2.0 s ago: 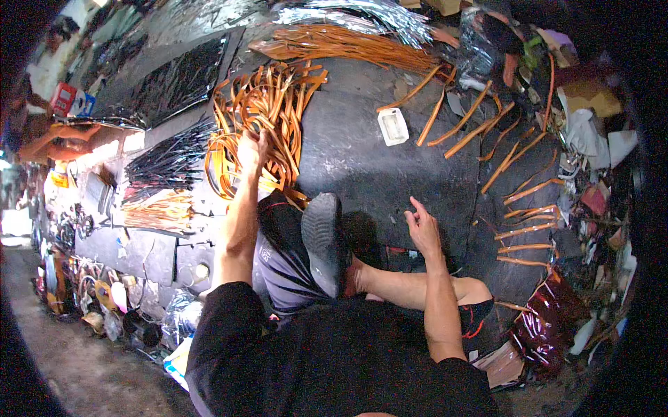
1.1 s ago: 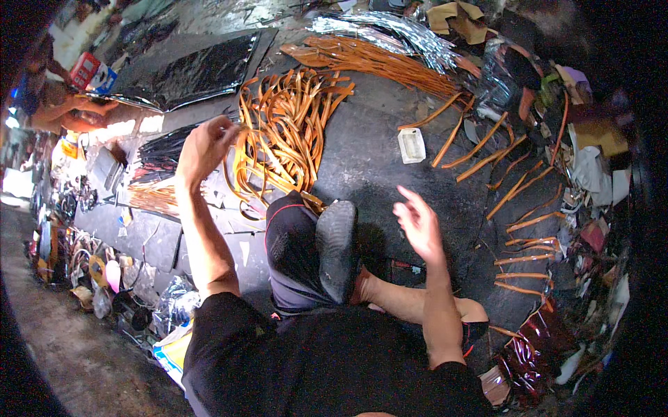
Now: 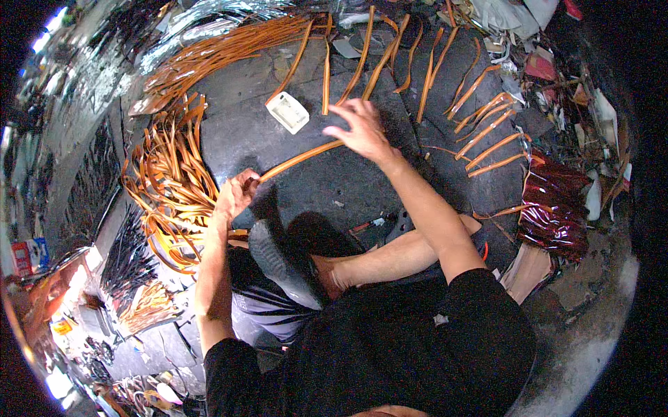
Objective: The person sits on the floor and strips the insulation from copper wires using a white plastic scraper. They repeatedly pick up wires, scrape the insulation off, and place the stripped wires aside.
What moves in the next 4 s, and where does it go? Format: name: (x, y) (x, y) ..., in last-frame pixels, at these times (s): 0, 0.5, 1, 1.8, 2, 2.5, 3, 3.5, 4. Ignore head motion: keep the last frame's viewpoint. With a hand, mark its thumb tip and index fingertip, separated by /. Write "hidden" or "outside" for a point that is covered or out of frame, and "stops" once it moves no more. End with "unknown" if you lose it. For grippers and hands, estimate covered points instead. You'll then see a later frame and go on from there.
long flat orange strip: (311, 153) (319, 152) (322, 150) (323, 149) (324, 148) (300, 158) (294, 161) (313, 148) (531, 154)
left hand: (254, 183)/(256, 178) (251, 188)/(261, 180) (251, 186)/(256, 178) (259, 180)/(263, 174) (259, 180)/(263, 174) (218, 186)/(219, 185) (213, 178)/(223, 167) (240, 189)/(238, 181) (517, 109)/(511, 108)
right hand: (329, 132)/(333, 109) (289, 137)/(301, 123) (369, 153)/(368, 134) (321, 124)/(319, 109) (348, 154)/(354, 129) (272, 196)/(260, 171) (236, 200)/(220, 202) (352, 197)/(347, 186) (325, 195)/(325, 184)

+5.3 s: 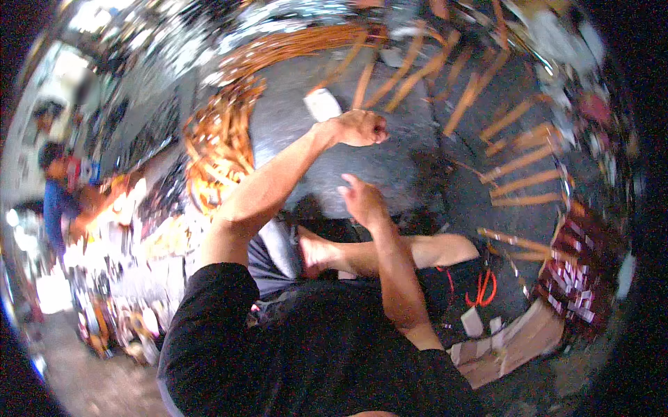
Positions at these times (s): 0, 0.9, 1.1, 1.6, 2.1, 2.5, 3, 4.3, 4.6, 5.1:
long flat orange strip: hidden (161, 142) (175, 145) (237, 158) (329, 136) (336, 135) (346, 132) (345, 133) (327, 137) (354, 136)
left hand: (382, 137)/(378, 136) (185, 136)/(183, 141) (203, 116)/(203, 117) (260, 161)/(264, 162) (302, 155)/(309, 152) (307, 155)/(313, 150) (300, 153)/(311, 146) (305, 154)/(312, 152) (271, 157)/(274, 157) (291, 157)/(291, 153)
right hand: (341, 189)/(345, 176) (342, 175)/(341, 164) (259, 126)/(258, 103) (290, 151)/(281, 138) (371, 120)/(378, 105) (321, 125)/(336, 111) (402, 146)/(409, 130) (366, 151)/(371, 132) (313, 173)/(307, 151) (324, 178)/(323, 168)

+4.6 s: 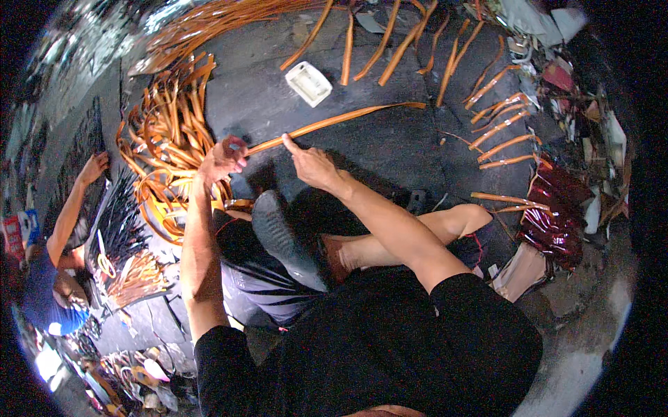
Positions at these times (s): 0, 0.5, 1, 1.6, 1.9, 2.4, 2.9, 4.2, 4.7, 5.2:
long flat orange strip: (332, 121) (355, 115) (519, 129) (575, 177) (528, 190) (515, 179) stops
long flat orange strip: hidden hidden hidden hidden hidden hidden hidden (233, 161) (337, 136) (341, 121)
left hand: (243, 150)/(244, 148) (265, 145)/(264, 140) (464, 73)/(452, 61) (568, 172)/(565, 169) (486, 180)/(484, 173) (439, 86)/(432, 82) (154, 149)/(152, 152) (137, 190)/(134, 179) (277, 146)/(273, 155) (301, 133)/(300, 136)
right hand: (298, 160)/(286, 134) (321, 167)/(312, 154) (345, 159)/(348, 146) (324, 136)/(326, 138) (340, 153)/(343, 152) (358, 157)/(361, 141) (372, 162)/(371, 140) (269, 159)/(250, 134) (378, 134)/(365, 117) (333, 110)/(338, 81)

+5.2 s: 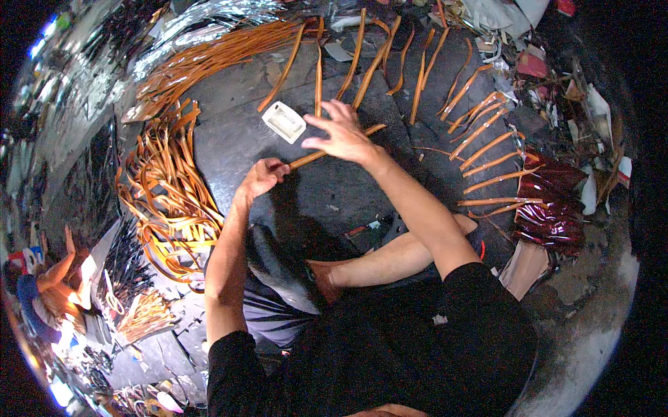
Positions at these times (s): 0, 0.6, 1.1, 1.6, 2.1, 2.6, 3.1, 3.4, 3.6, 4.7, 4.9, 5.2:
long flat orange strip: (322, 153) (330, 149) (332, 148) (322, 153) (322, 152) (307, 161) (321, 151) (322, 152) (387, 159) (506, 268) stops
left hand: (285, 169)/(285, 172) (282, 168)/(286, 171) (276, 170)/(278, 172) (277, 171)/(278, 175) (267, 175)/(272, 172) (217, 182)/(221, 182) (249, 185)/(246, 180) (241, 185)/(244, 183) (341, 142)/(342, 135) (493, 254)/(489, 245) (497, 197)/(486, 191) (273, 163)/(279, 145)
right hand: (311, 144)/(312, 116) (346, 123)/(346, 111) (347, 164)/(345, 142) (310, 131)/(301, 126) (329, 172)/(331, 147) (255, 199)/(235, 184) (344, 187)/(335, 175) (344, 189)/(341, 174) (319, 185)/(323, 175) (341, 213)/(338, 201) (342, 195)/(338, 181) (347, 199)/(345, 176)

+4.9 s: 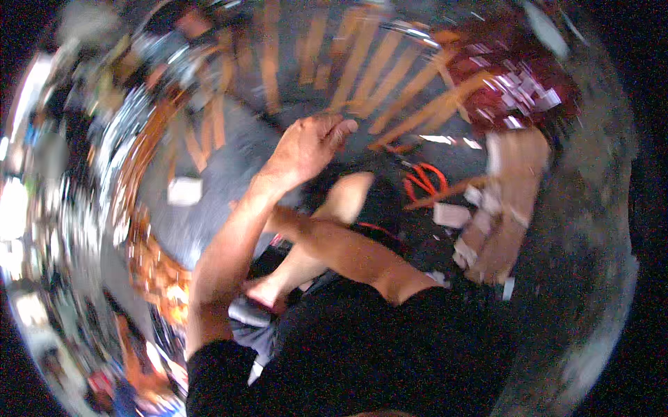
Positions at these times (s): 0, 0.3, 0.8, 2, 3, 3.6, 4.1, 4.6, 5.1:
long flat orange strip: hidden hidden hidden (213, 202) (201, 197) (199, 204) (195, 205) (200, 218) (204, 207)
left hand: (345, 135)/(337, 136) (186, 232)/(183, 217) (146, 278)/(149, 280) (219, 215)/(221, 215) (208, 216)/(214, 220) (209, 223)/(213, 217) (210, 226)/(212, 219) (186, 262)/(189, 259) (200, 245)/(197, 242)
right hand: (235, 226)/(226, 217) (244, 225)/(235, 208) (248, 218)/(239, 205) (211, 188)/(203, 168) (260, 162)/(254, 146) (199, 198)/(191, 191) (232, 203)/(225, 182) (217, 252)/(200, 242) (226, 229)/(220, 221)

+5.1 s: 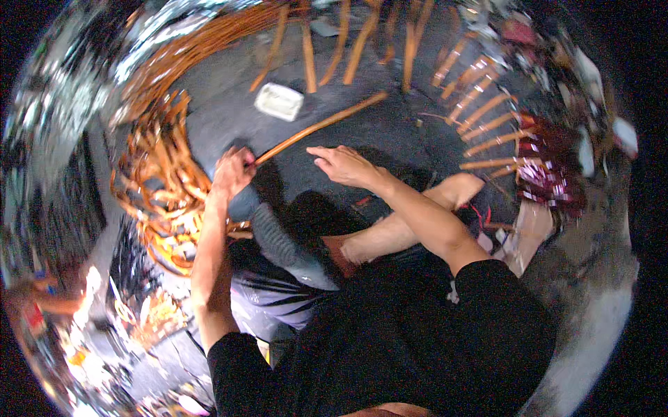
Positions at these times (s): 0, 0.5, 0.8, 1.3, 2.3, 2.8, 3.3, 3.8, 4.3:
long flat orange strip: (317, 126) (549, 166) (597, 219) (532, 218) (521, 216) stops
long flat orange strip: hidden hidden hidden hidden hidden hidden (210, 168) (336, 122) (329, 127)
left hand: (252, 165)/(248, 160) (474, 105)/(470, 102) (609, 189)/(605, 177) (489, 209)/(489, 201) (153, 181)/(150, 181) (153, 169)/(151, 172) (214, 169)/(210, 174) (288, 145)/(289, 149) (289, 150)/(291, 145)
right hand: (318, 163)/(309, 150) (327, 168)/(327, 157) (316, 165)/(319, 158) (336, 185)/(336, 177) (346, 178)/(341, 159) (350, 174)/(344, 160) (233, 167)/(214, 133) (376, 105)/(374, 90) (289, 121)/(285, 92)

